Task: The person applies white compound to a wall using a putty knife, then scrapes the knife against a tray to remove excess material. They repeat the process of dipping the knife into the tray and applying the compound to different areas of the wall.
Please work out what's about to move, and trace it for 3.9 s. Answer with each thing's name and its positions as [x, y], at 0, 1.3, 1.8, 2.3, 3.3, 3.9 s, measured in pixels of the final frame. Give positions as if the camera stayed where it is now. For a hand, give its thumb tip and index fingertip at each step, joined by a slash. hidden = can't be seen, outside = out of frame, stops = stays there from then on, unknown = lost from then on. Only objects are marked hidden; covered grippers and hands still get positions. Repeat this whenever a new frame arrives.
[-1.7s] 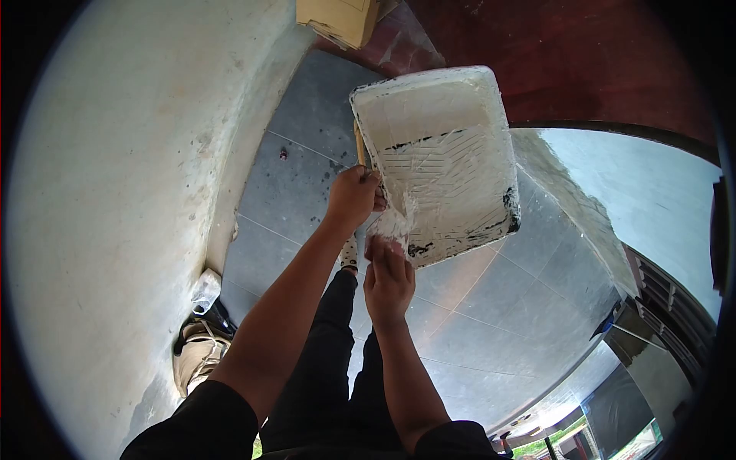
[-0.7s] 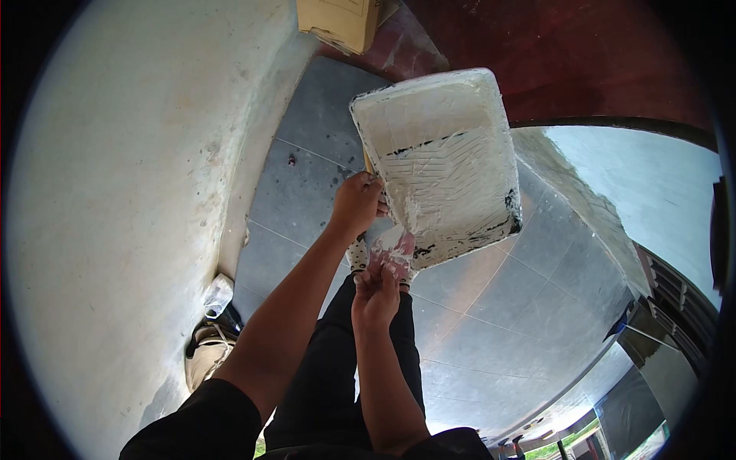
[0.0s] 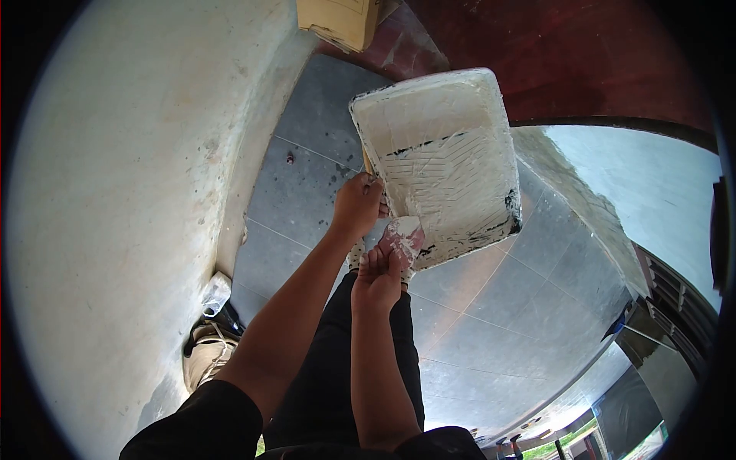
red plastic putty scraper: [403, 239] [384, 257] [431, 255] [409, 223] [435, 228] [400, 225]
right hand: [396, 254]/[387, 247] [381, 286]/[388, 268] [440, 267]/[438, 257] [426, 228]/[426, 224] [437, 254]/[435, 235] [395, 252]/[407, 225]

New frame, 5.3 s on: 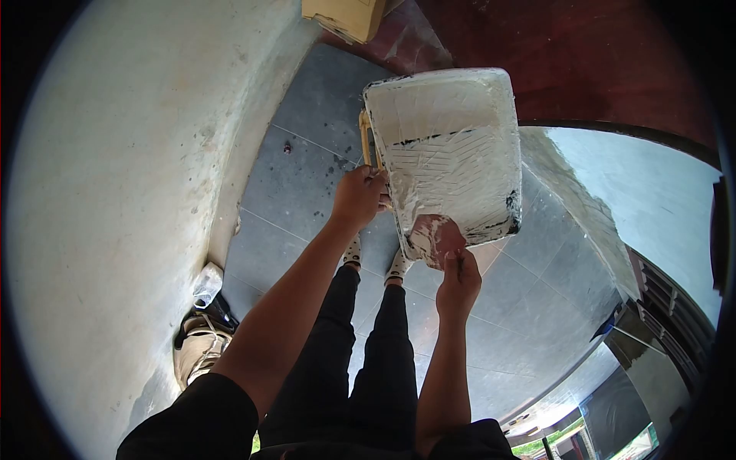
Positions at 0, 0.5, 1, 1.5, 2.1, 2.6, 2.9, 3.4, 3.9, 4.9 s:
red plastic putty scraper: [436, 239] [428, 217] [436, 224] [419, 222] [468, 231] [651, 416] hidden hidden hidden hidden
left hand: [385, 174]/[385, 183] [384, 173]/[385, 181] [381, 178]/[386, 193] [374, 198]/[387, 214] [298, 237]/[320, 243] [445, 258]/[444, 259] unknown
right hand: [450, 253]/[449, 252] [444, 229]/[445, 225] [454, 234]/[455, 229] [436, 227]/[436, 226] [490, 241]/[486, 238] [643, 436]/[667, 388] unknown

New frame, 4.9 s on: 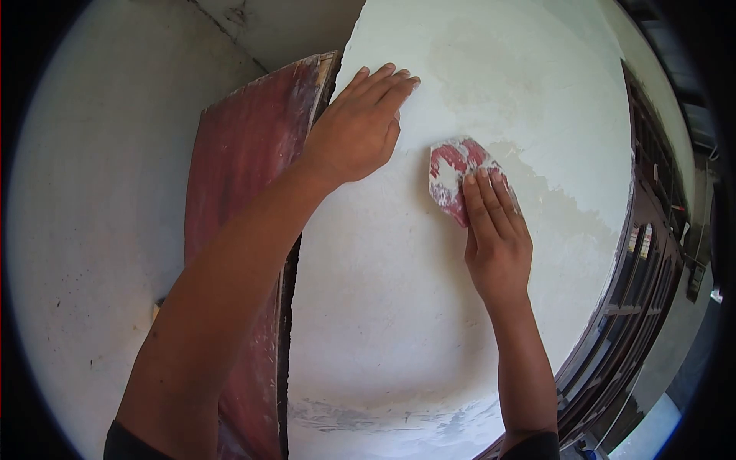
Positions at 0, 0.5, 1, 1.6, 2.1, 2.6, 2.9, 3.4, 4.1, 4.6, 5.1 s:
red plastic putty scraper: [465, 179] [461, 184] [446, 210] [448, 214] [443, 178] [477, 174] [485, 217] [495, 192] [447, 207] [434, 217] [470, 192]
right hand: [478, 211]/[470, 177] [474, 227]/[468, 184] [459, 249]/[463, 207] [452, 253]/[458, 218] [451, 218]/[453, 181] [491, 212]/[489, 173] [502, 255]/[499, 217] [510, 232]/[509, 193] [453, 245]/[462, 209] [442, 253]/[449, 220] [475, 226]/[487, 193]

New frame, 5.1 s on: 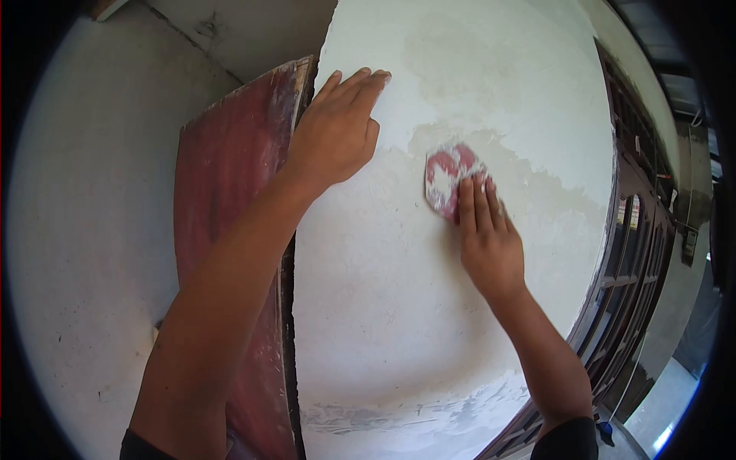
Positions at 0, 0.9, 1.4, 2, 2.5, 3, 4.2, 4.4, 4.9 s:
red plastic putty scraper: [455, 182] outside outside outside outside outside outside outside [540, 205]
left hand: [359, 110]/[384, 77] outside unknown
right hand: [464, 214]/[473, 181] outside outside outside outside outside outside outside [565, 214]/[544, 198]

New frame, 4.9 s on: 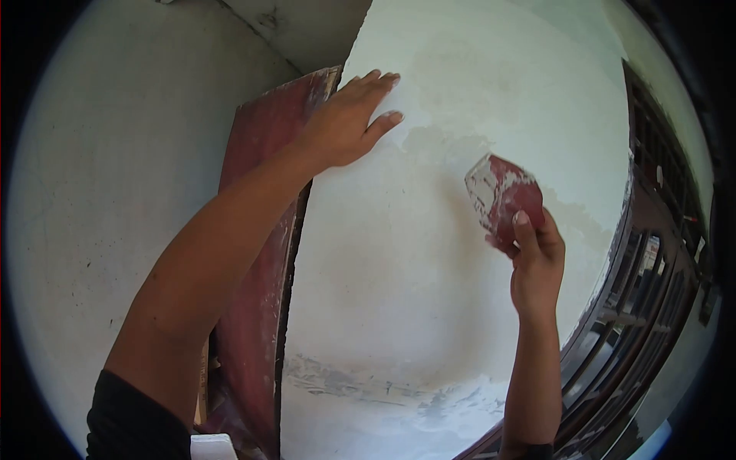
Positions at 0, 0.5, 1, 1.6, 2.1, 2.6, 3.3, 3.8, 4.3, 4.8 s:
red plastic putty scraper: [504, 201] [434, 165] [435, 159] [442, 177] [433, 171] [436, 165] [445, 176] [452, 168] [451, 163] [453, 147]
left hand: [388, 112]/[394, 80] [384, 93]/[388, 67] stops
right hand: [523, 210]/[512, 197] [454, 187]/[434, 166] [451, 187]/[434, 168] [454, 202]/[437, 180] [448, 201]/[431, 174] [452, 194]/[435, 169] [458, 199]/[443, 178] [467, 196]/[450, 172] [469, 189]/[453, 165] [471, 176]/[455, 147]

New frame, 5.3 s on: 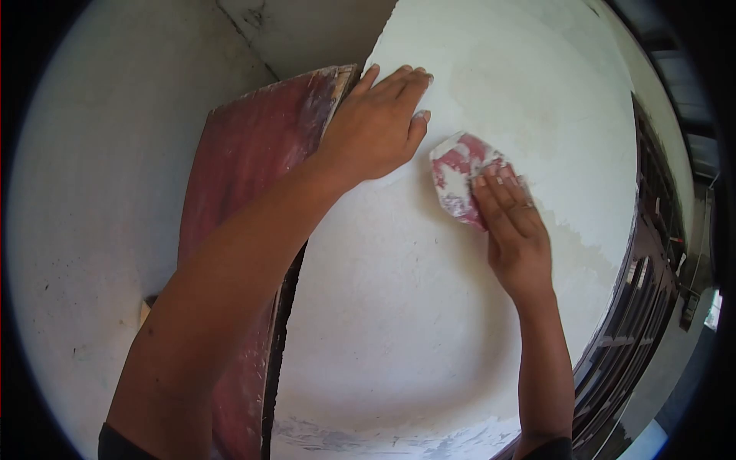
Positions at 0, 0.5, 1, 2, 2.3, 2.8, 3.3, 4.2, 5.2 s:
red plastic putty scraper: [469, 177] [484, 179] [497, 185] [481, 289] [470, 400] outside outside outside outside
left hand: [420, 111]/[425, 75] [419, 112]/[425, 77] [418, 115]/[426, 80] [419, 111]/[418, 74] [296, 349]/[329, 297] outside unknown
right hand: [493, 214]/[477, 182] [501, 218]/[488, 182] [504, 222]/[503, 187] [492, 329]/[493, 289] [473, 424]/[473, 409] outside outside outside outside

